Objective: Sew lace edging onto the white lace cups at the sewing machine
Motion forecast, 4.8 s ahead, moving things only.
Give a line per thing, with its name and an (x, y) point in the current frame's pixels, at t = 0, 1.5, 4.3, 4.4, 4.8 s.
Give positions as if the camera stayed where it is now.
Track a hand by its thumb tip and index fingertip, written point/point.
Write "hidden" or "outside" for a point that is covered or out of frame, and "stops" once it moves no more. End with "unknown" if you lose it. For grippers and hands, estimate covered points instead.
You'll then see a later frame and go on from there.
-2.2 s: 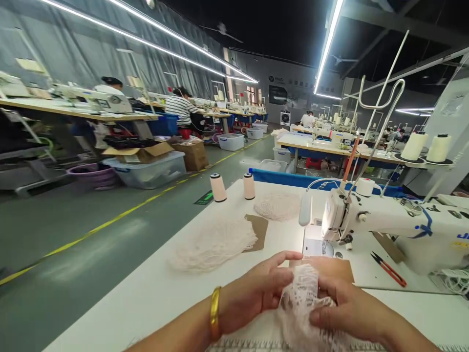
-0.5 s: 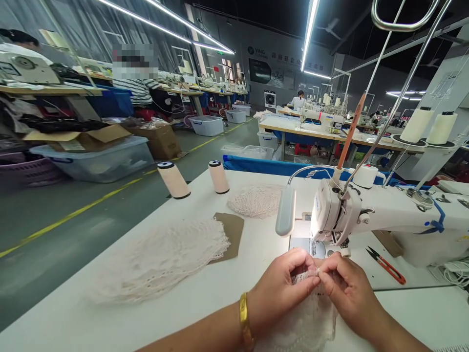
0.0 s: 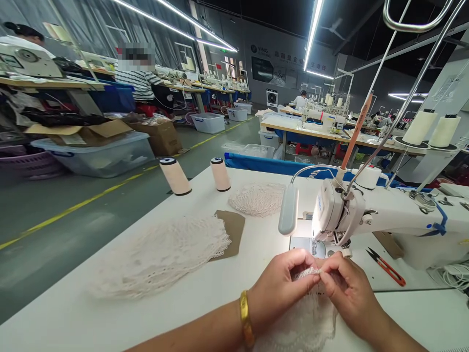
white lace cup piece: (311, 311) (315, 304) (318, 261) (318, 261) (319, 265)
left hand: (321, 277)/(316, 276) (309, 271)/(313, 276) unknown
right hand: (324, 274)/(321, 283) (325, 268)/(317, 277) (335, 257)/(333, 264) (335, 258)/(333, 267) (333, 267)/(329, 276)

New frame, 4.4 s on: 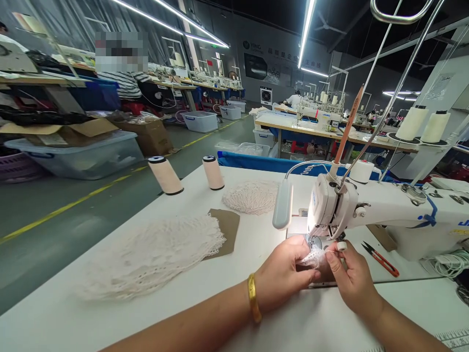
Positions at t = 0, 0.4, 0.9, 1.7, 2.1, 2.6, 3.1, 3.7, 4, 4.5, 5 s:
white lace cup piece: (314, 256) (314, 260) (313, 262) (311, 251) (311, 248) (308, 247) (305, 243) (301, 231) (301, 230) (302, 239) (313, 286)
right hand: (330, 252)/(328, 261) (328, 261)/(324, 270) (320, 282)/(321, 291) (321, 253)/(314, 258) (322, 271)/(317, 283) (325, 273)/(316, 281) (327, 267)/(312, 267) (325, 258)/(312, 254) (324, 257)/(313, 247) (324, 264)/(308, 254) (332, 269)/(321, 279)

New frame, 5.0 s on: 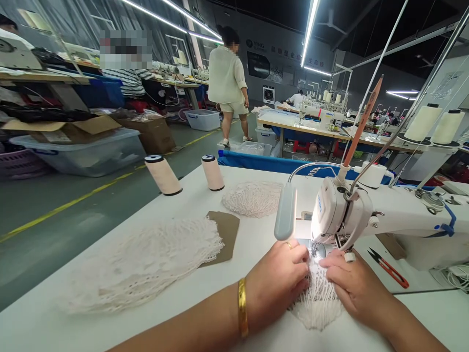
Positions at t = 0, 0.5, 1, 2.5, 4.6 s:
white lace cup piece: (317, 296) (319, 292) (317, 277) (309, 239) (310, 282)
left hand: (303, 276)/(299, 284) (310, 281)/(309, 286) (308, 267)/(312, 273) (310, 254)/(309, 265) (310, 291)/(309, 275)
right hand: (338, 278)/(326, 289) (337, 276)/(319, 281) (341, 269)/(320, 265) (336, 265)/(316, 253) unknown

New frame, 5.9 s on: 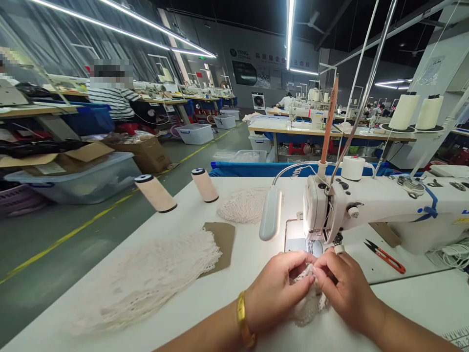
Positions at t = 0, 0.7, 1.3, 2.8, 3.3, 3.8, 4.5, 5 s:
white lace cup piece: (309, 295) (308, 296) (309, 298) (308, 279) (309, 269) (309, 253) (309, 256) (302, 253)
left hand: (312, 278)/(317, 276) (311, 266)/(299, 277) (307, 266)/(299, 277) (304, 260)/(309, 269) (307, 273)/(307, 271) unknown
right hand: (320, 268)/(317, 278) (317, 262)/(320, 274) (319, 262)/(320, 274) (326, 259)/(315, 261) (325, 263)/(312, 256) (318, 254)/(317, 264) (319, 264)/(320, 278) (323, 268)/(314, 271)

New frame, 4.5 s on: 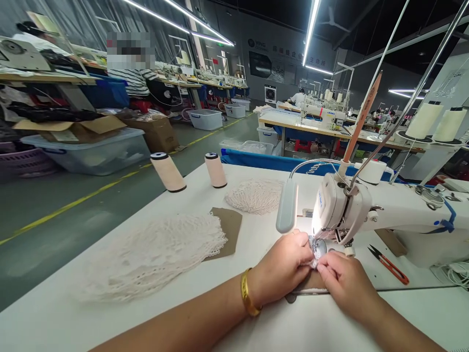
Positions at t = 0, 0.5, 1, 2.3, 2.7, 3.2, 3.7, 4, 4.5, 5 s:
white lace cup piece: (313, 254) (306, 250) (305, 246) (306, 234) (306, 232) (328, 274) (325, 262) (321, 261) (321, 258) (320, 253)
left hand: (310, 261)/(304, 273) (308, 270)/(301, 287) (307, 271)/(308, 285) (309, 255)/(305, 269) (309, 257)/(310, 264) (305, 254)/(295, 266) (311, 270)/(312, 281) (309, 270)/(316, 279) (310, 271)/(317, 277) (307, 271)/(311, 280)
right hand: (322, 264)/(321, 278) (326, 268)/(317, 270) (329, 269)/(316, 271) (326, 260)/(316, 252) (327, 261)/(316, 253) (339, 254)/(340, 264) (340, 264)/(325, 261) (332, 275)/(318, 281) (333, 274)/(318, 279) (332, 272)/(316, 275)

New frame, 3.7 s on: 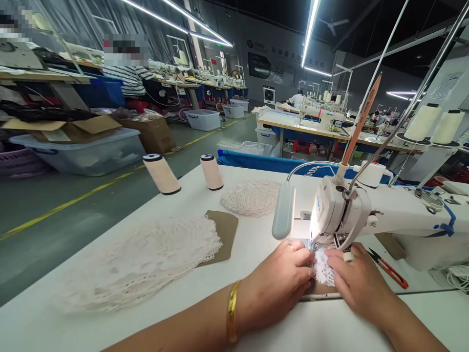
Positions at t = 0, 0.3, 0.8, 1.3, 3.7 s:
white lace cup piece: (323, 267) (320, 265) (319, 262) (318, 258) (242, 192)
left hand: (309, 275)/(310, 286) (307, 275)/(315, 285) (308, 276)/(316, 283) (305, 276)/(309, 286) (248, 179)/(242, 172)
right hand: (339, 268)/(324, 266) (331, 280)/(316, 286) (332, 279)/(317, 284) (331, 277)/(315, 280) (326, 269)/(316, 265)

